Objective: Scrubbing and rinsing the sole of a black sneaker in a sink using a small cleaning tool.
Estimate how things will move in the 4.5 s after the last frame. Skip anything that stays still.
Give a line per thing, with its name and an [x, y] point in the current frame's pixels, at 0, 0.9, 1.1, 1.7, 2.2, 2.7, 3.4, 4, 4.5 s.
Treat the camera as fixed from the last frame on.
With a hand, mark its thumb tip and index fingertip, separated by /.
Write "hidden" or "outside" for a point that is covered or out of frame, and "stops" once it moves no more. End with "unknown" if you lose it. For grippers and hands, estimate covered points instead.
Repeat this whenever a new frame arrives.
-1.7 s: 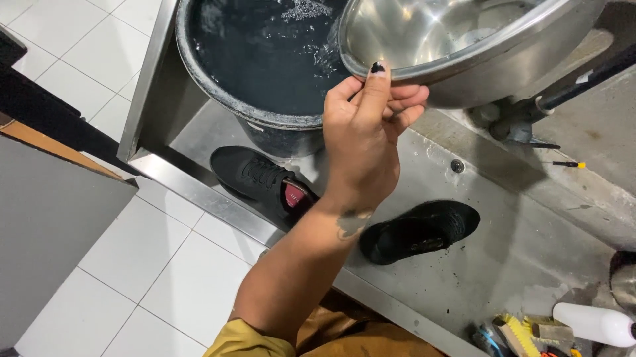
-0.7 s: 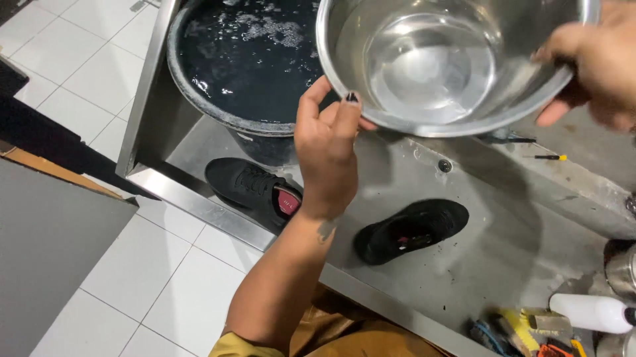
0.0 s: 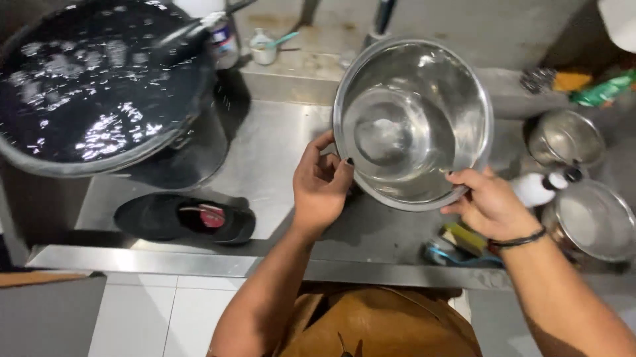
large steel bowl: [412, 124] [471, 93] [480, 97] [459, 164] [455, 121] [497, 127] [459, 129] [456, 136] [458, 136]
black sneaker: hidden [351, 204] [356, 207] [281, 165] [287, 170] [315, 188] [330, 193] [338, 195] [341, 196]
left hand: [349, 158]/[340, 133] [323, 231]/[322, 221] [311, 236]/[313, 222] [253, 208]/[248, 198] [264, 207]/[254, 203] [286, 217]/[279, 212] [315, 224]/[305, 211] [314, 229]/[312, 220] [313, 233]/[312, 221]
right hand: [451, 173]/[456, 177] [489, 139]/[537, 103] [496, 143]/[518, 120] [500, 200]/[515, 157] [497, 173]/[498, 144] [527, 177]/[559, 141] [498, 176]/[525, 135] [470, 173]/[504, 171] [476, 167]/[480, 170]

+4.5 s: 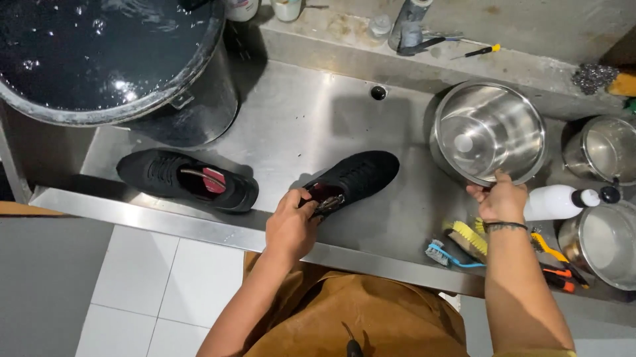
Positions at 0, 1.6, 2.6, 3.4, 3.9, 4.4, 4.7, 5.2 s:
black sneaker: [350, 181] [348, 182] [353, 185] [354, 186] [354, 185] [355, 185] [358, 189] [360, 197]
black faucet spout: hidden hidden [540, 71] [566, 51] [552, 38] [565, 47] [571, 33] [571, 33]
left hand: [315, 218]/[315, 205] [325, 209]/[321, 205] [313, 206]/[313, 199] [314, 209]/[313, 201] [315, 209]/[314, 201] [314, 210]/[315, 203] [321, 213]/[321, 207] [326, 217]/[325, 212]

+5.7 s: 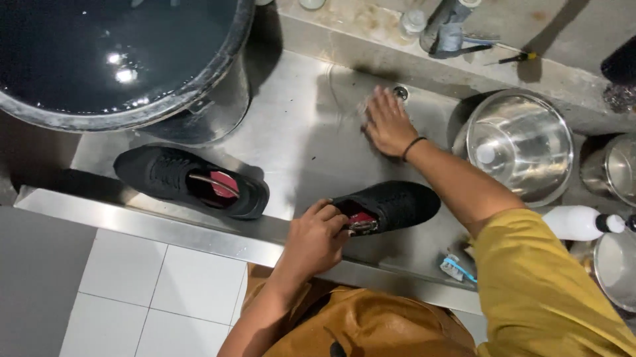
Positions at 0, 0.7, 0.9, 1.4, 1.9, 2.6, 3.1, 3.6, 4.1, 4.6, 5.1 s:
black sneaker: [383, 208] [380, 208] [372, 211] [381, 209] [384, 213] [383, 215] [386, 217] [383, 209] [382, 205] [387, 209] [358, 182]
white pump bottle: [574, 223] [574, 223] [574, 223] [574, 223] [574, 223] [574, 223] [574, 223] [574, 223] [574, 223] [582, 227] [593, 254]
left hand: [347, 231]/[347, 227] [348, 232]/[347, 226] [346, 233]/[346, 226] [344, 229]/[344, 221] [346, 225]/[345, 221] [346, 223]/[344, 218] [346, 220]/[347, 214] [338, 214]/[336, 207] [342, 209]/[334, 205] [354, 228]/[342, 212] [325, 178]/[319, 195]
right hand: [360, 131]/[351, 107] [353, 98]/[355, 92] [290, 119]/[288, 110] [391, 118]/[404, 99] [378, 123]/[389, 105] [388, 108]/[400, 94] [387, 110]/[396, 95] [411, 118]/[404, 105] [579, 224]/[597, 215] [563, 224]/[625, 225] [635, 253]/outside

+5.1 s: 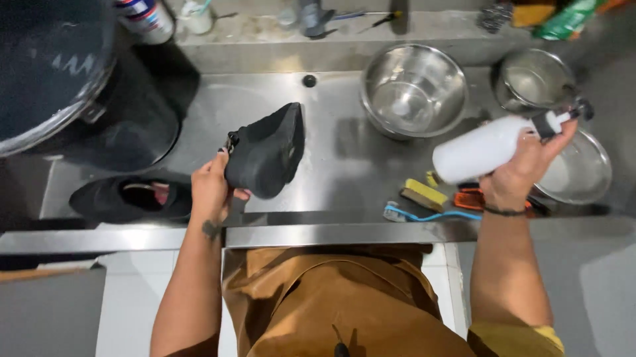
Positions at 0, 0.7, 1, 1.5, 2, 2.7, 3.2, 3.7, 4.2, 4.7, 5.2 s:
black sneaker: [266, 152] [274, 161] [286, 154] [283, 142] [273, 136] stops
white pump bottle: [484, 149] [338, 174] [335, 174] [329, 173] [312, 169] [474, 118] [485, 135] [490, 131] stops
yellow-bristled wooden scrub brush: [423, 194] [423, 194] [423, 194] [423, 194] [423, 194] [423, 194] [423, 194] [415, 193] [407, 162] [389, 162] [391, 162]
left hand: [231, 154]/[236, 173] [208, 164]/[227, 173] [258, 192]/[237, 143] [271, 180]/[255, 143] [274, 179]/[239, 142] [264, 182]/[234, 144] [264, 184]/[231, 143] stops
right hand: [514, 135]/[567, 113] [333, 150]/[337, 112] [331, 148]/[331, 116] [327, 147]/[328, 115] [303, 135]/[301, 105] [513, 96]/[553, 81] [503, 124]/[537, 100] [417, 204]/[405, 186] [413, 167]/[413, 143] [385, 185]/[387, 170] [398, 179]/[388, 151]

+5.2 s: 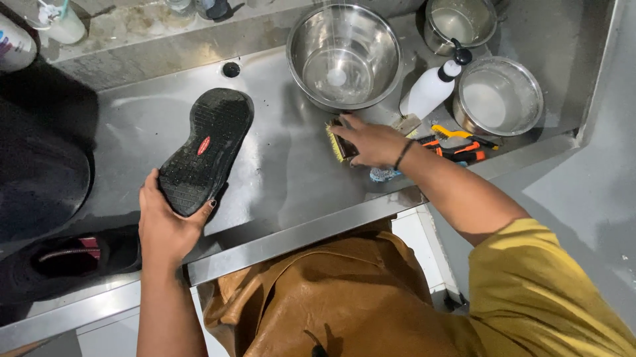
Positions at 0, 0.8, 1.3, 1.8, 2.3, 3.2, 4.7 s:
black sneaker: [206, 151] [212, 154] [207, 155] [203, 170] [194, 173] [199, 172] [209, 168]
yellow-bristled wooden scrub brush: [341, 141] [332, 89] [348, 61] [347, 69] [356, 70] [354, 75] [209, 129]
left hand: [210, 204]/[153, 169] [213, 208]/[163, 170] [209, 206]/[157, 170] [202, 222]/[146, 185] [199, 227]/[145, 192] [205, 219]/[142, 184] [229, 203]/[173, 178]
right hand: [353, 156]/[335, 129] [326, 98]/[328, 76] [346, 77]/[342, 54] [329, 74]/[327, 54] [242, 97]/[230, 78] [341, 77]/[346, 55] [209, 122]/[205, 111]

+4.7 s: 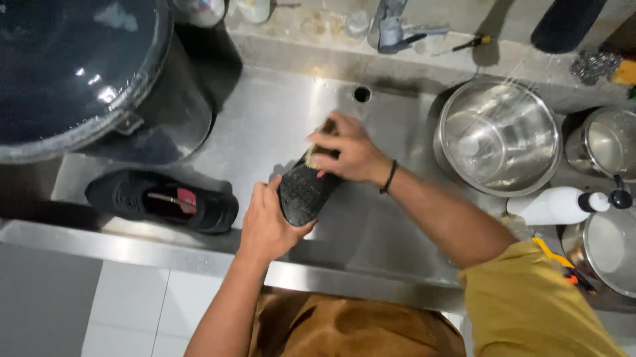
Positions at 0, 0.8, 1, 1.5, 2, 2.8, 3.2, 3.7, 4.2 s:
black sneaker: [310, 180] [323, 173] [320, 173] [322, 174] [320, 175] [324, 179] [317, 179] [322, 176] [319, 169]
yellow-bristled wooden scrub brush: [323, 144] [370, 135] [339, 176] [365, 134] [307, 177] [375, 134] [351, 142] [320, 182] [476, 150]
left hand: [311, 219]/[278, 176] [313, 222]/[282, 180] [315, 219]/[282, 178] [315, 222]/[282, 177] [314, 220]/[279, 183] [315, 220]/[280, 195] [314, 221]/[283, 197] [311, 218]/[280, 197] [313, 215]/[267, 182]
right hand: [325, 137]/[325, 125] [353, 144]/[358, 133] [344, 172]/[345, 154] [332, 154]/[340, 132] [315, 170]/[313, 149] [354, 140]/[357, 129] [337, 158]/[341, 137] [327, 173]/[330, 151] [465, 143]/[474, 130]

